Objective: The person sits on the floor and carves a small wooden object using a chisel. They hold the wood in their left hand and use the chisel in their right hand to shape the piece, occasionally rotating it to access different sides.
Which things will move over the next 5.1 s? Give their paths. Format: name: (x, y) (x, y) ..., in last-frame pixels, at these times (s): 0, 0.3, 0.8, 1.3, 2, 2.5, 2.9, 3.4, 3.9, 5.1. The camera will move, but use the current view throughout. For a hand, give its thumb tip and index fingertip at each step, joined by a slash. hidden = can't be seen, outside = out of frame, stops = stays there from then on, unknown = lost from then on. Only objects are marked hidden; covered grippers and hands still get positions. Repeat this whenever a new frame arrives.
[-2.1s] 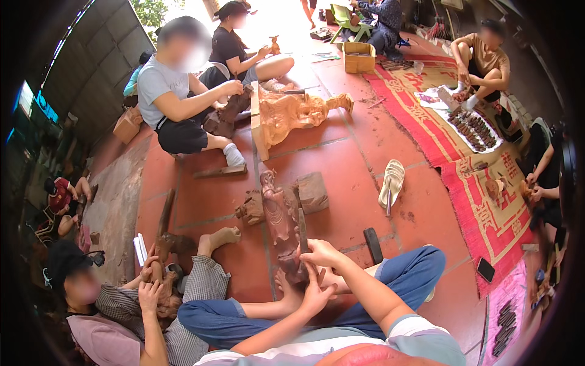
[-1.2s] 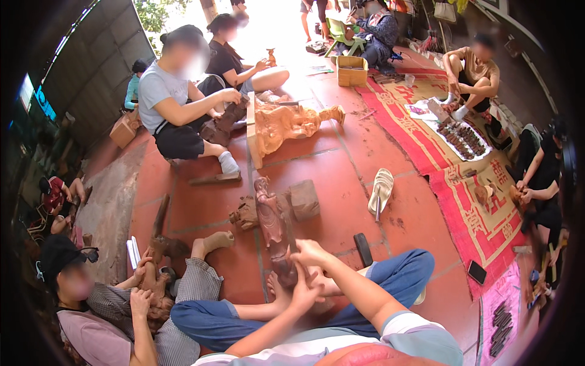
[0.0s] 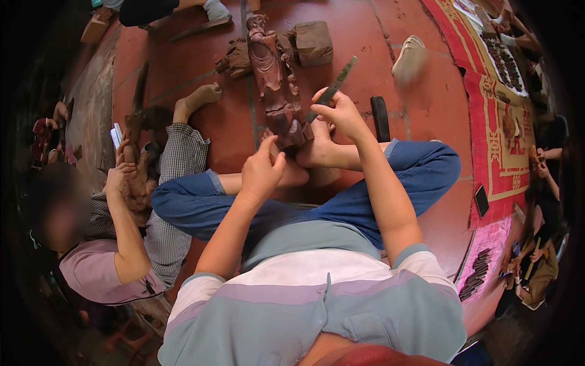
flat metal chisel: (331, 89) (307, 83) (295, 81) (298, 83) (310, 82) (318, 88) (323, 88) (327, 97) (325, 97) (314, 85)
left hand: (282, 156)/(273, 133) (270, 145)/(253, 122) (290, 149)/(267, 126) (292, 152)/(267, 129) (292, 151)/(267, 128) (289, 152)/(266, 129) (289, 152)/(267, 129) (333, 159)/(330, 122) (330, 164)/(320, 123) (328, 153)/(310, 111)
right hand: (313, 107)/(314, 100) (298, 109)/(297, 102) (294, 113)/(294, 106) (294, 114)/(295, 108) (302, 113)/(303, 107) (303, 112)/(304, 106) (304, 110)/(306, 106) (305, 116)/(306, 112) (302, 119)/(304, 114) (299, 107)/(299, 103)

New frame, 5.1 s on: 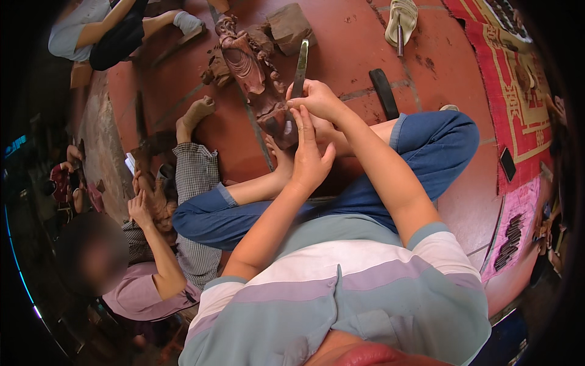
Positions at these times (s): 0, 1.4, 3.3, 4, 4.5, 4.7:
flat metal chisel: (299, 76) (319, 94) (292, 92) (308, 85) (315, 79) (310, 88)
left hand: (330, 145)/(299, 108) (335, 160)/(315, 121) (332, 157)/(322, 127) (331, 154)/(310, 119) (332, 146)/(310, 108) (333, 156)/(313, 119)
right hand: (290, 104)/(289, 99) (297, 117)/(298, 113) (288, 121)/(287, 114) (293, 114)/(293, 109) (295, 107)/(296, 104) (292, 116)/(293, 112)

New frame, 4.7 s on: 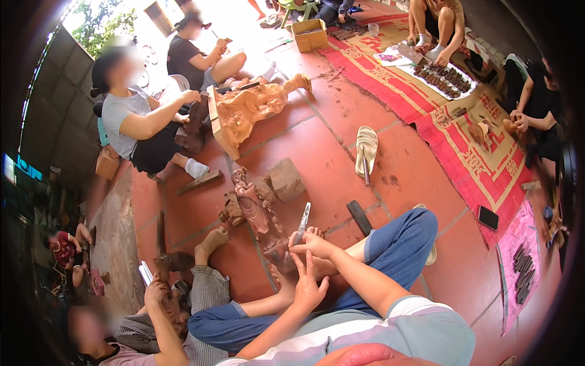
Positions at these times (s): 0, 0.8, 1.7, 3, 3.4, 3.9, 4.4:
flat metal chisel: (303, 225) (305, 216) (291, 218) (300, 216) (291, 219) (297, 215) (287, 215)
left hand: (324, 274)/(305, 248) (324, 264)/(304, 239) (323, 268)/(296, 243) (243, 323)/outside (261, 310)/outside (308, 328)/outside (271, 248)/(259, 241)

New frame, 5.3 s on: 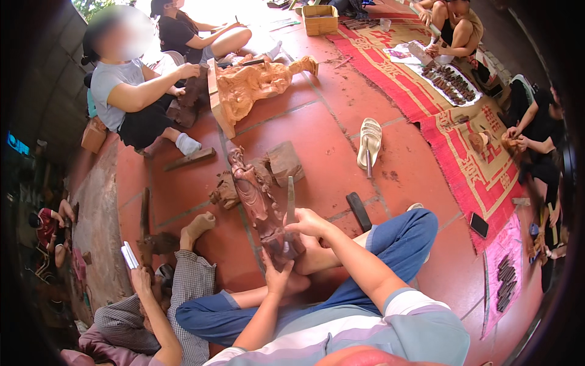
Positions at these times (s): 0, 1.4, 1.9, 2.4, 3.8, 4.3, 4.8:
dark reddish carved wooden statue: (262, 206) (263, 210) (262, 209) (261, 208) (267, 202) (269, 211) (263, 187)
flat metal chisel: (291, 203) (309, 213) (310, 216) (307, 211) (350, 229) (359, 232) (357, 244)
left hand: (292, 263)/(263, 248) (286, 261)/(263, 244) (286, 261)/(262, 244) (285, 261)/(262, 245) (260, 189)/(247, 188) (272, 204)/(248, 195) (289, 211)/(238, 195)
right hand: (287, 232)/(285, 226) (294, 230)/(295, 226) (294, 236)/(296, 230) (295, 231)/(297, 225) (339, 236)/(341, 231) (348, 236)/(351, 231) (338, 256)/(341, 249)

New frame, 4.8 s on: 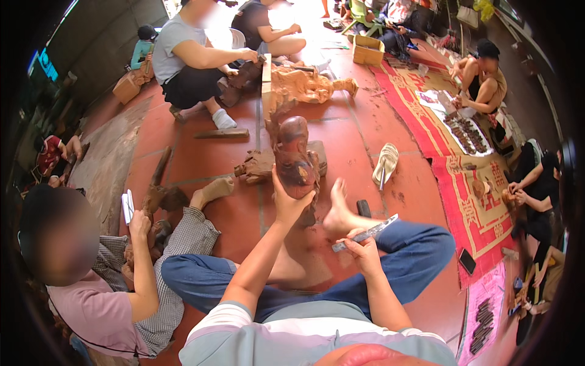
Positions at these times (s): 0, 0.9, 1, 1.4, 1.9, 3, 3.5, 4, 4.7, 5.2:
dark reddish carved wooden statue: (295, 167) (296, 188) (297, 185) (302, 191) (319, 197) (327, 201) (327, 196) (328, 192) (330, 193) (308, 198)
flat metal chisel: (366, 233) (370, 226) (373, 227) (381, 256) (378, 243) (391, 248) (401, 231) (372, 225) (395, 213) (380, 215)
left hand: (313, 192)/(273, 165) (315, 215)/(282, 192) (315, 212)/(284, 189) (294, 205)/(279, 178) (314, 170)/(313, 146) (335, 191)/(341, 166) (331, 203)/(332, 164) (334, 201)/(336, 163) (344, 199)/(340, 167) (320, 196)/(310, 172)
right hand: (347, 240)/(350, 236) (353, 225)/(353, 222) (355, 227)/(354, 223) (364, 239)/(359, 234) (365, 234)/(368, 229) (380, 240)/(372, 230) (378, 220)/(380, 214) (343, 205)/(343, 202) (369, 201)/(370, 198) (354, 204)/(358, 198)

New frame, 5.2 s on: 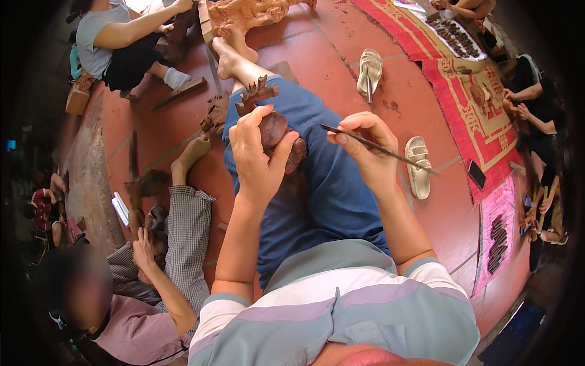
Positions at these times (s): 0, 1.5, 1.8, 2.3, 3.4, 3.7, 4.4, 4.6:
dark reddish carved wooden statue: (278, 142) (282, 147) (285, 142) (287, 144) (289, 146) (288, 145) stops
flat metal chisel: (377, 147) (356, 129) (350, 108) (345, 109) (359, 108) (347, 114) (344, 114) (350, 110)
left hand: (293, 134)/(269, 109) (287, 142)/(272, 118) (292, 132)/(275, 116) (292, 129)/(277, 115) (294, 129)/(279, 115) (295, 129)/(281, 118) (298, 133)/(282, 114) (303, 124)/(282, 110)
right hand: (339, 137)/(343, 129) (299, 143)/(299, 139) (300, 132)/(302, 128) (301, 125)/(304, 122) (302, 126)/(306, 122) (301, 136)/(304, 131) (299, 136)/(303, 131) (306, 119)/(311, 117)

